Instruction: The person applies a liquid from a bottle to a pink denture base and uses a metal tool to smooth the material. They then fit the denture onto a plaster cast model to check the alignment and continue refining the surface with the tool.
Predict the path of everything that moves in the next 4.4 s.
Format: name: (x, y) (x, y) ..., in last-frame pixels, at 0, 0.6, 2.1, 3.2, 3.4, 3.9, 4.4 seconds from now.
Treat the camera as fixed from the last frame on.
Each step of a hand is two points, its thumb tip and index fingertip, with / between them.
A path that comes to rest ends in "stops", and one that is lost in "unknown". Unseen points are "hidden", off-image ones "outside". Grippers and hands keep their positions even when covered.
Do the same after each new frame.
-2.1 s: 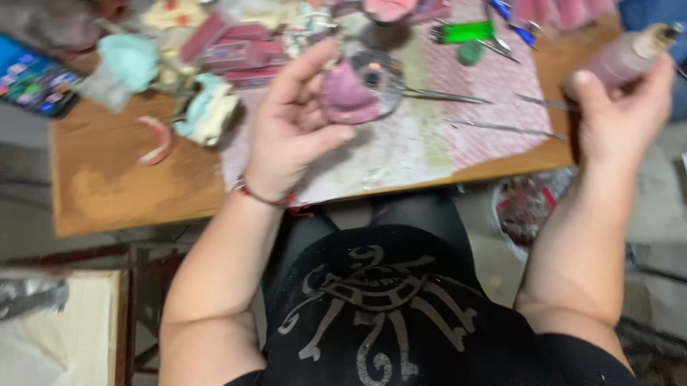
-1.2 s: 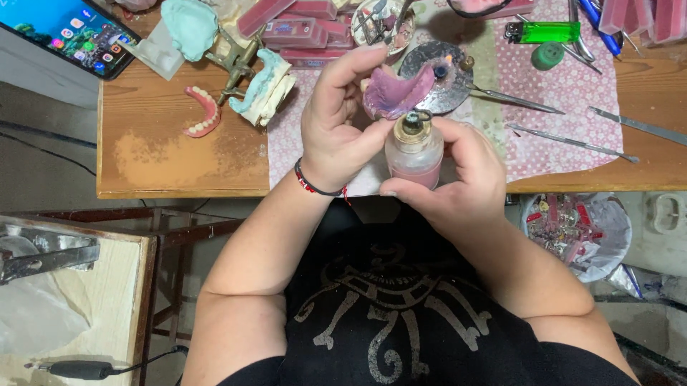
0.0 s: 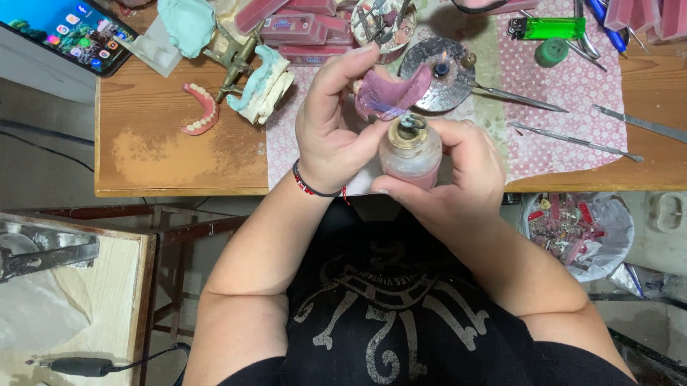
pink upper denture with purple base: (391, 92) (388, 92) (391, 91) (394, 94) (404, 98) (407, 102) (401, 116)
translucent plastic torch bottle with nozzle: (410, 152) (429, 149) (467, 133) (483, 133) (474, 133) (491, 133) outside
left hand: (402, 114)/(366, 55) (400, 119)/(364, 43) (391, 120)/(354, 46) (391, 123)/(381, 65) (390, 126)/(390, 63) (387, 121)/(379, 51) (375, 114)/(405, 87)
right hand: (374, 185)/(419, 129) (396, 182)/(434, 122) (430, 171)/(475, 115) (445, 167)/(496, 106) (434, 166)/(490, 101) (447, 167)/(502, 113) outside

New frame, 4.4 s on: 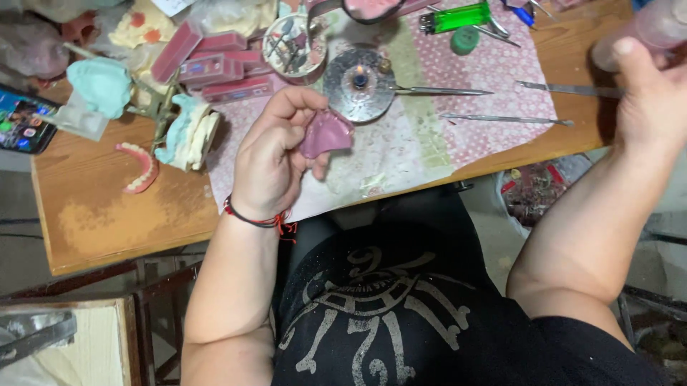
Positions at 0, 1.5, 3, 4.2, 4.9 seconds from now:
translucent plastic torch bottle with nozzle: (644, 32) (575, 52) stops
metal wax spatula with pointed end: (442, 91) (417, 84) (453, 23) (440, 18) (431, 58)
left hand: (300, 137)/(322, 106) (320, 137)/(319, 102) (328, 145)/(320, 100) (322, 136)/(318, 99) (324, 137)/(315, 101)
right hand: (619, 40)/(648, 27) (409, 80)/(402, 74) (466, 9)/(455, 12) (461, 4)/(437, 7) (444, 39)/(426, 50)

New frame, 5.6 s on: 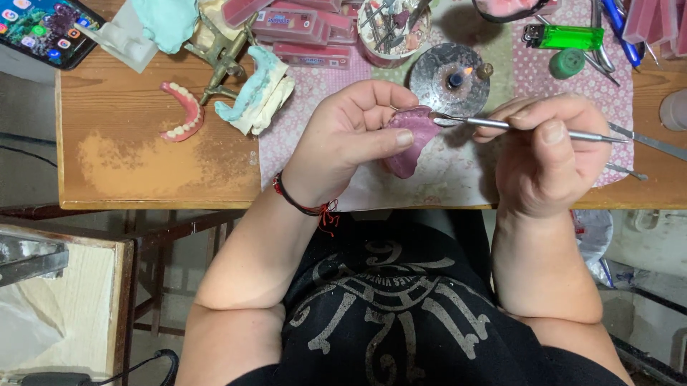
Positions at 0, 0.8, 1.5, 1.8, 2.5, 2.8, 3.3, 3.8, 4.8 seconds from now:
metal wax spatula with pointed end: (526, 129) (526, 131) (519, 116) (519, 115) (515, 117) (520, 116) (524, 126) (527, 118) (514, 119)
right hand: (544, 121)/(521, 122) (540, 130)/(523, 124) (546, 96)/(515, 109) (545, 96)/(516, 107) (543, 95)/(513, 108) (549, 98)/(519, 109) (546, 114)/(520, 117) (561, 99)/(527, 111) (542, 98)/(513, 111)

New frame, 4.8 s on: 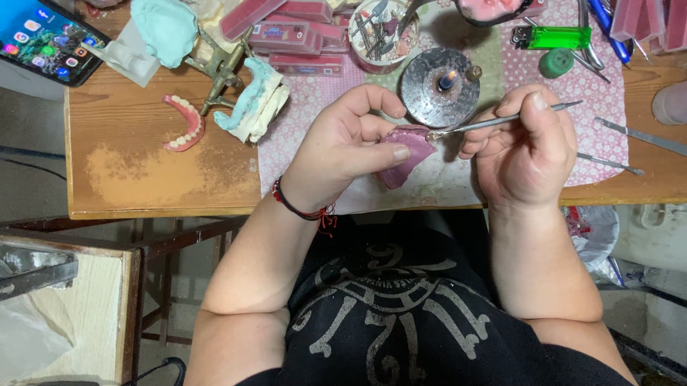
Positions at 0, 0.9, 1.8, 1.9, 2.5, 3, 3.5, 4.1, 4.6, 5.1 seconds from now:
pink upper denture with purple base: (406, 152) (406, 152) (403, 146) (401, 143) (397, 133) (388, 143) (388, 144) (363, 195) (255, 176) (337, 129)
metal wax spatula with pointed end: (502, 120) (588, 50) (519, 95) (512, 99) (519, 108) stops
left hand: (408, 153)/(399, 117) (406, 148)/(396, 116) (401, 142)/(391, 109) (400, 141)/(390, 106) (399, 153)/(382, 109) (395, 158)/(394, 165) (384, 158)/(398, 163) (367, 240)/(370, 163) (263, 192)/(232, 176) (204, 77)/(114, 17)
right hand: (530, 99)/(503, 113) (604, 33)/(577, 36) (535, 105)/(536, 100) (528, 110)/(527, 103) (477, 138)/(478, 132) (392, 182)/(405, 171) (397, 174)/(409, 170) (387, 197)/(388, 194) (280, 200)/(278, 166) (348, 148)/(362, 134)

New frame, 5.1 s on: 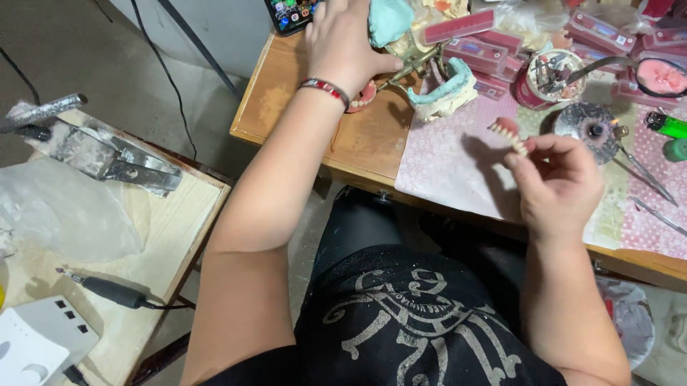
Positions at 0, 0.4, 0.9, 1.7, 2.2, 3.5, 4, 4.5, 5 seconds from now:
pink upper denture with purple base: (508, 135) (504, 145) (525, 154) (545, 119) (534, 128) (554, 139) (550, 174) (542, 181) (522, 184)
hinged articulator with blue and white plaster casts: (416, 59) (423, 57) (457, 79) (506, 142) (503, 153) (504, 155) (519, 178) (524, 181) (512, 179)
left hand: (402, 64)/outside (400, 44)/outside (431, 57)/(458, 7) (523, 124)/(549, 77) (510, 155)/(551, 84) (547, 135)/(574, 92) (539, 172)/(564, 142) (508, 241)/(571, 142) (527, 206)/(564, 130)
right hand: (509, 154)/(531, 145) (509, 161)/(527, 155) (536, 162)/(552, 154) (574, 121)/(590, 99) (561, 125)/(576, 113) (476, 223)/(508, 156) (517, 211)/(534, 177) (568, 213)/(523, 167) (539, 207)/(502, 176)

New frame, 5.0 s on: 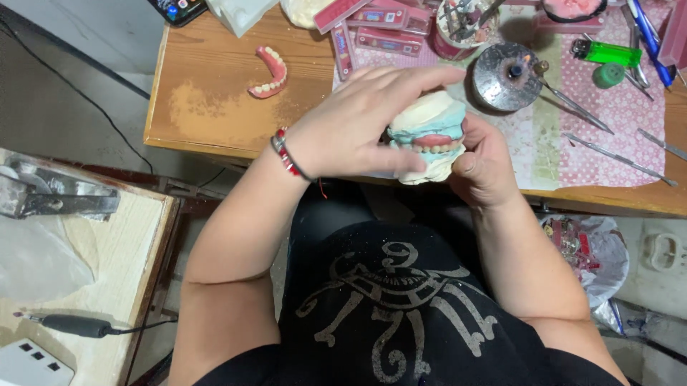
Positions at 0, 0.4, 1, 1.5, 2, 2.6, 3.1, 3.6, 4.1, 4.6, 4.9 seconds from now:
pink upper denture with purple base: (432, 144) (384, 81) (133, 49) (206, 51) (219, 46) (218, 46) (203, 44) (190, 30) (188, 25) (218, 35) (218, 35)
hinged articulator with blue and white plaster casts: (427, 139) (390, 114) (176, 88) (206, 83) (221, 80) (222, 82) (224, 84) (232, 78) (241, 74) (261, 70) (261, 70)
horseshoe-shaped lower denture: (273, 73) (273, 73) (259, 52) (254, 107) (263, 99) (267, 100) (269, 104) (267, 103) (400, 68) (529, 118) (554, 150)
left hand: (422, 169)/(457, 79) (352, 83)/(397, 36) (64, 80)/(115, 18) (150, 73)/(170, 3) (167, 64)/(189, 5) (168, 65)/(193, 8) (150, 50)/(204, 37) (135, 31)/(207, 21) (162, 35)/(192, 32) (337, 92)/(337, 57) (526, 157)/(528, 161)
right hand: (455, 164)/(425, 137) (423, 165)/(409, 106) (269, 80)/(265, 66) (267, 126)/(263, 110) (265, 126)/(268, 90) (264, 136)/(279, 60) (279, 129)/(276, 105) (283, 106)/(274, 91) (427, 34)/(398, 50) (567, 86)/(557, 78) (579, 109)/(579, 101)

